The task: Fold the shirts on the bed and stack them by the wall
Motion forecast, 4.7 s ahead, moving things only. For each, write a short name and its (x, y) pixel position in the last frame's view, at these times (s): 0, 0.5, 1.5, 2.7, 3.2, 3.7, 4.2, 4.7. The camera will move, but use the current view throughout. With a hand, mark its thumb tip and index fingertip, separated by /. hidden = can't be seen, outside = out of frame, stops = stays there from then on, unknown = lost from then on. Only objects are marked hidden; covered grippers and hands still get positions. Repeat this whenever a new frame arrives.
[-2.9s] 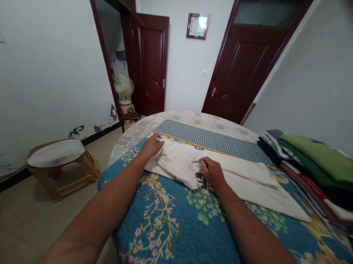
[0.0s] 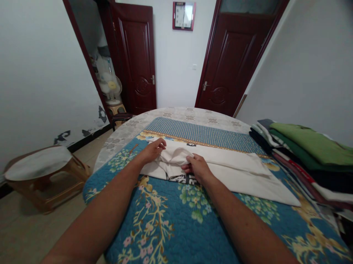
white shirt with black print: (214, 167) (213, 167) (212, 164) (212, 165) (214, 166) (212, 166) (210, 164) (207, 164)
left hand: (162, 150)/(166, 148) (165, 154)/(168, 153) (159, 140)/(159, 144) (156, 145)/(156, 148) (146, 135)/(150, 135) (144, 141)/(146, 134) (149, 136)/(150, 137) (140, 133)/(143, 132)
right hand: (185, 156)/(184, 157) (185, 155)/(185, 157) (185, 151)/(182, 151) (188, 158)/(186, 153) (190, 158)/(188, 153) (183, 164)/(183, 157) stops

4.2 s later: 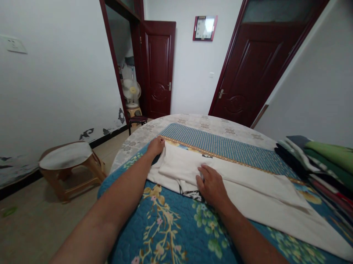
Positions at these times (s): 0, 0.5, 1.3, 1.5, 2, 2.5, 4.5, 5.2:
white shirt with black print: (229, 182) (226, 181) (230, 183) (231, 183) (206, 175) (207, 174) (205, 175) (209, 177)
left hand: (164, 142)/(165, 143) (156, 138)/(159, 137) (195, 164)/(197, 155) (195, 166)/(195, 156) (194, 159)/(189, 151) (192, 158)/(188, 150) unknown
right hand: (199, 176)/(198, 169) (199, 177)/(197, 169) (201, 170)/(203, 162) (201, 170)/(203, 163) (212, 164)/(218, 157) (275, 178)/(281, 174) (297, 177)/(293, 177) (298, 190)/(308, 196)

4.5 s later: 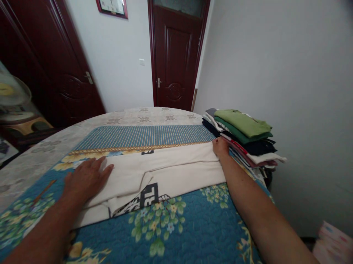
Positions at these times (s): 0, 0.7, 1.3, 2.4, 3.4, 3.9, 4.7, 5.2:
white shirt with black print: (154, 173) (153, 175) (150, 176) (152, 176) (146, 175) (159, 172) (157, 175) (161, 172)
right hand: (215, 141)/(214, 142) (216, 151)/(221, 152) (221, 148)/(222, 148) (172, 158)/(177, 149) (204, 148)/(210, 143) (203, 148)/(209, 143) (186, 150)/(186, 141) (124, 167)/(129, 158)

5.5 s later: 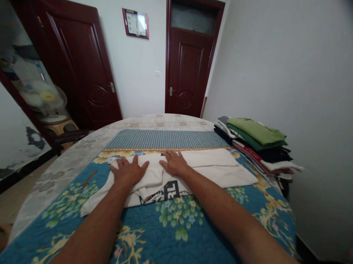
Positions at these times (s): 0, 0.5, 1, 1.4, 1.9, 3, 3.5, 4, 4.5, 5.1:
white shirt with black print: (174, 177) (171, 173) (171, 173) (173, 172) (170, 172) (176, 173) (174, 173) (172, 172) (171, 173) (160, 174)
left hand: (147, 161)/(134, 156) (147, 161)/(132, 156) (147, 161)/(134, 155) (165, 175)/(161, 163) (163, 174)/(160, 161) (136, 174)/(121, 169) (130, 169)/(125, 161) (144, 174)/(144, 168) stops
right hand: (160, 161)/(164, 152) (198, 155)/(201, 149) (220, 154)/(224, 149) (222, 152)/(226, 148) (167, 180)/(169, 165) (230, 160)/(234, 161) (232, 160)/(235, 162) (232, 161)/(233, 161) (226, 155)/(224, 154) (196, 164)/(198, 160)

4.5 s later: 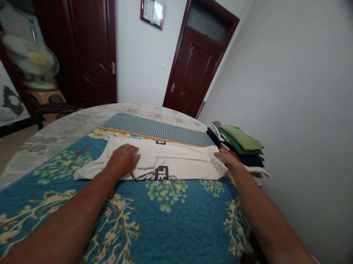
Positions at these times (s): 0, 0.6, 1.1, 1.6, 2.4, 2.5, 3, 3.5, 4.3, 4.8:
white shirt with black print: (163, 160) (152, 159) (151, 159) (150, 160) (150, 159) (149, 158) (148, 159) stops
left hand: (139, 155)/(139, 152) (139, 155)/(139, 152) (139, 155)/(139, 151) (138, 155)/(138, 150) (179, 180)/(180, 176) (178, 180)/(180, 178) (176, 180)/(179, 178) (174, 181)/(178, 179) (173, 183)/(178, 181) (173, 183)/(178, 182)
right hand: (213, 154)/(212, 153) (186, 156)/(188, 154) (180, 154)/(182, 153) (176, 153)/(177, 154) (184, 155)/(186, 149) (183, 153)/(187, 148) (182, 146)/(186, 145) (185, 154)/(189, 149) (187, 165)/(193, 157) (183, 147)/(188, 146)

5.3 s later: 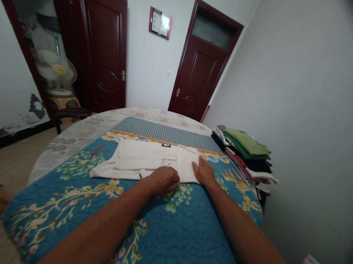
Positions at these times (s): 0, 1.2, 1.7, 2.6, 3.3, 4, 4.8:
white shirt with black print: (153, 160) (156, 161) (143, 163) (144, 160) (144, 160) (140, 161) (142, 162)
right hand: (194, 163)/(200, 157) (191, 147)/(191, 147) (161, 146)/(160, 148) (161, 153)/(167, 148) (163, 147)/(169, 143) (162, 175)/(168, 161) (166, 145)/(171, 145)

